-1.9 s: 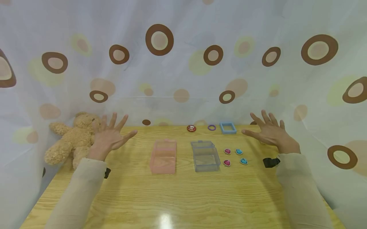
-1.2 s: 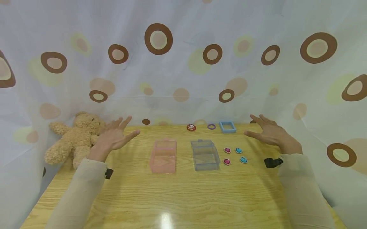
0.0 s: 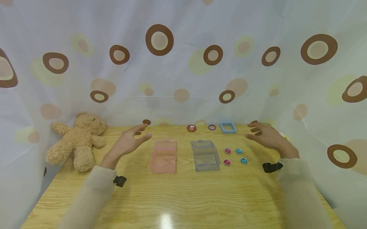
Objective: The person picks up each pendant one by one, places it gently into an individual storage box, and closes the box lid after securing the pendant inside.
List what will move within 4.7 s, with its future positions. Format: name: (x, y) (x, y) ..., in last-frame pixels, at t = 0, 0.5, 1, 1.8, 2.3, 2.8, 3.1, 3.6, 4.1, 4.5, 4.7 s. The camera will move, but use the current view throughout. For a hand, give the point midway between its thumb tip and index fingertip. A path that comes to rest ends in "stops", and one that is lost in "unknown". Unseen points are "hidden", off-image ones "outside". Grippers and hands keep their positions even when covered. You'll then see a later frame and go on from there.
blue gem pendant: (239, 151) (239, 151) (239, 151) (239, 151) (239, 151) (239, 151) (239, 151) (239, 150) (236, 146) (231, 144) (228, 144)
left hand: (155, 129) (165, 136) (175, 141) (195, 150) (201, 152) (202, 155) stops
right hand: (248, 129) (246, 135) (244, 139) (243, 144) (240, 148) (238, 150) (239, 150) (238, 149) (236, 146) (232, 144) (229, 144)

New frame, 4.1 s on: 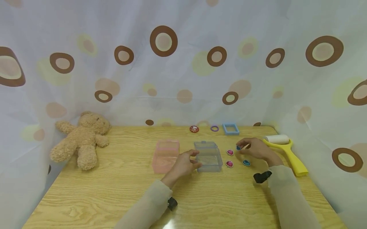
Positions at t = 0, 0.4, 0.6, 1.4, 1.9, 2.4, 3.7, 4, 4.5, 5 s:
blue gem pendant: (239, 148) (233, 145) (231, 145) (215, 150) (211, 154) (210, 160) stops
right hand: (239, 147) (234, 145) (232, 145) (217, 149) (213, 153) (212, 158) (214, 154) (220, 149) (230, 148) (238, 150)

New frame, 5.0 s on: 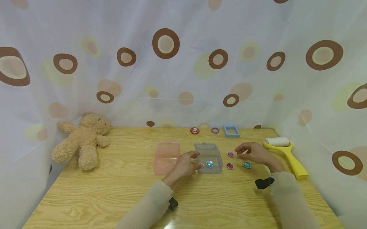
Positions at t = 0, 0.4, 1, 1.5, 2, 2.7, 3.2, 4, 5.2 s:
blue gem pendant: (247, 165) (247, 165) (247, 165) (246, 164) (243, 159) (228, 152) (217, 153) (213, 161) (215, 164)
right hand: (239, 153) (243, 156) (247, 163) (246, 164) (243, 157) (229, 151) (219, 152) (214, 159) (218, 152)

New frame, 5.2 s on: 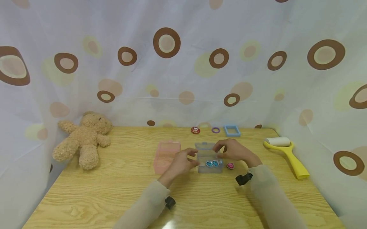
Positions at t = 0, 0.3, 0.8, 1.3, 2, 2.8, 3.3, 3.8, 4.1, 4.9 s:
pink gem pendant: (231, 154) (231, 154) (231, 154) (231, 154) (231, 154) (231, 154) (232, 154) (232, 152) (229, 148) (211, 146)
left hand: (202, 155) (198, 153) (186, 150) (170, 148) (162, 152) (164, 156) stops
right hand: (218, 152) (222, 148) (227, 144) (230, 145) (232, 149) (232, 153) (233, 153) (233, 151) (231, 147) (213, 147)

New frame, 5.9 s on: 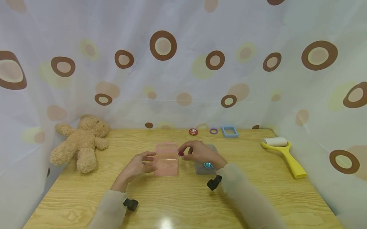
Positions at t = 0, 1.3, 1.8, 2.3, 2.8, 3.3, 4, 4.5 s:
pink gem pendant: (181, 154) (169, 164) (172, 167) stops
right hand: (184, 153) (174, 164) (174, 162) (176, 159) (186, 151) (202, 146) (223, 148) (230, 157)

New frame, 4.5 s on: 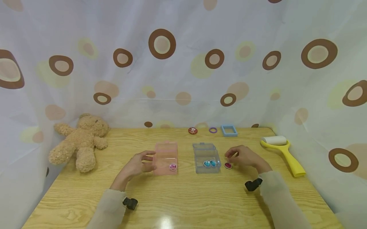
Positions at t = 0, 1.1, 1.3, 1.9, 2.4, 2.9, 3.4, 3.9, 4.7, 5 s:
pink gem pendant: (228, 165) (228, 164) (228, 164) (228, 154) (219, 148) (205, 148) (189, 151) (177, 154) (169, 162) (168, 163)
right hand: (229, 156) (228, 163) (229, 163) (229, 153) (221, 148) (208, 148) (192, 150) (181, 154) (173, 162) (172, 162)

